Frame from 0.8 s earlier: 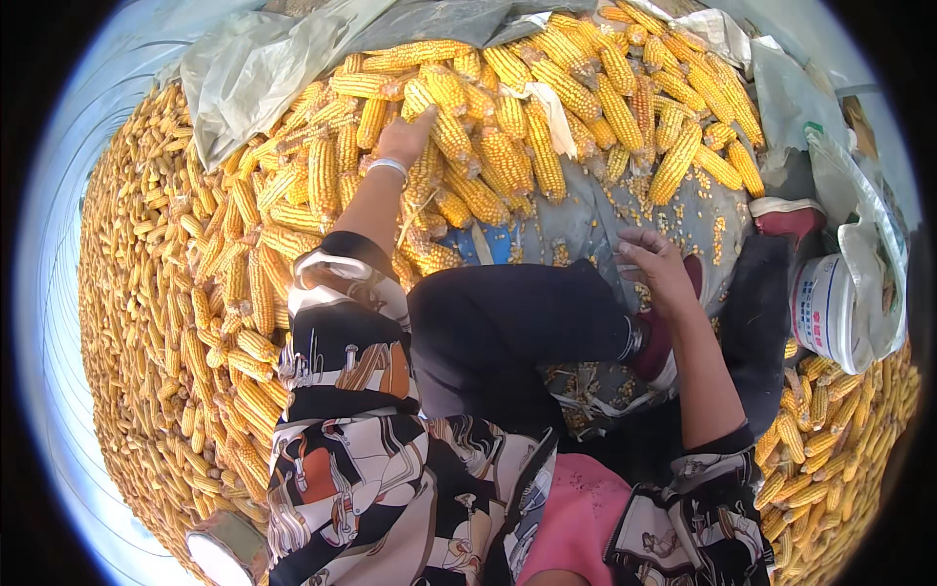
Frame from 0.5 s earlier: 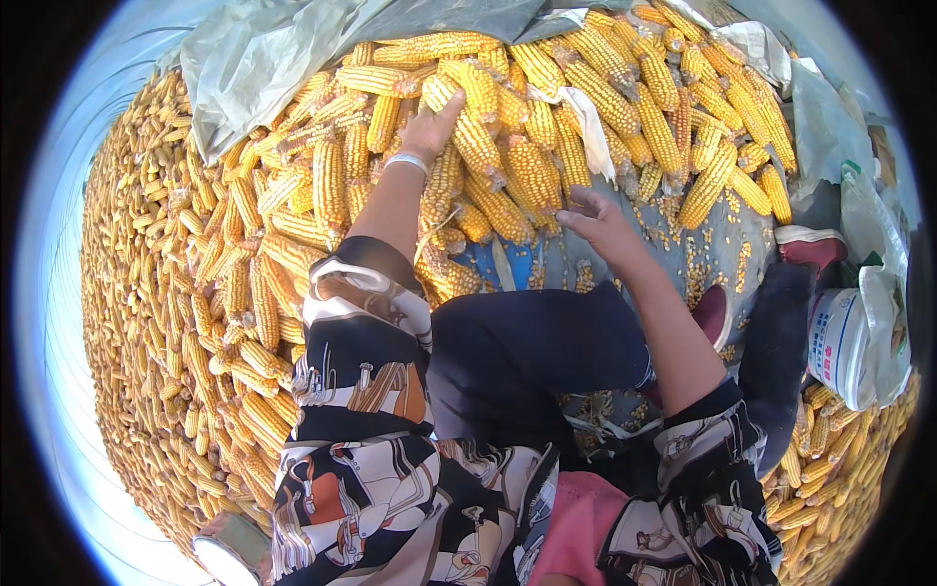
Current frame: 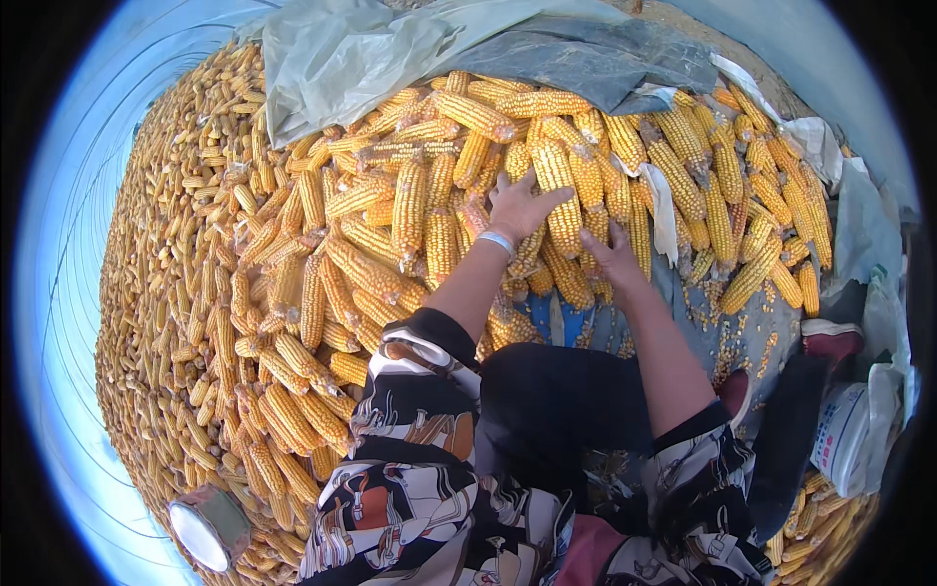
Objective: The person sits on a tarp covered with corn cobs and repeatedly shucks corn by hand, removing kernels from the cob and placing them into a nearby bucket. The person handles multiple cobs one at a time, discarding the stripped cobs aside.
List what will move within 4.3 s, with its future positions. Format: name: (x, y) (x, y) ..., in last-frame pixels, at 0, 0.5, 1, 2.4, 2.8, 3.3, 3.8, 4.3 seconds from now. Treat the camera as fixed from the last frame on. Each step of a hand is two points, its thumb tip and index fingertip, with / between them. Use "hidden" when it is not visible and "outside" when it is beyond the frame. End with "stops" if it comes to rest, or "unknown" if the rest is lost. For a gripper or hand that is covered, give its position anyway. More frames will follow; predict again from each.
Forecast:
bunch of yellow corn cobs: (556, 198) (574, 227) (599, 255) (643, 300) (641, 309) (683, 343) (752, 516) hidden
left hand: (573, 197)/(528, 175) (573, 224)/(519, 186) (589, 248)/(530, 200) (639, 286)/(608, 232) (646, 302)/(622, 251) (690, 344)/(662, 283) (730, 543)/(778, 478) (742, 543)/(769, 534)
right hand: (580, 230)/(612, 225) (588, 249)/(612, 231) (596, 283)/(607, 261) (665, 316)/(651, 305) (652, 317)/(639, 304) (700, 363)/(681, 335) (719, 551)/(741, 508) outside/(739, 565)

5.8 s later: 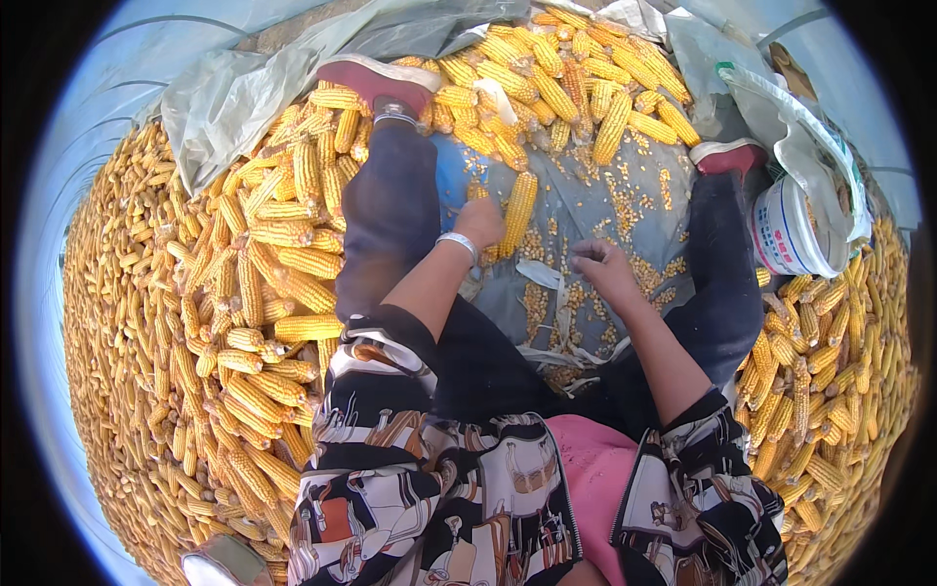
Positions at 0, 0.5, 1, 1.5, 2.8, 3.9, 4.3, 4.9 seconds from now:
bunch of yellow corn cobs: (505, 217) (514, 224) (515, 186) (505, 141) (558, 227) hidden hidden hidden
left hand: (502, 224)/(488, 217) (511, 236)/(492, 232) (460, 144)/(470, 151) (454, 149)/(477, 151) (547, 222)/(554, 222) (726, 348)/(737, 320) (539, 248)/(533, 237) (537, 321)/(534, 312)
right hand: (574, 263)/(573, 252) (516, 220)/(530, 220) (558, 201)/(557, 206) (517, 124)/(520, 125) (580, 254)/(571, 238) (795, 399)/(819, 417) (769, 389)/(791, 391) (705, 341)/(725, 318)

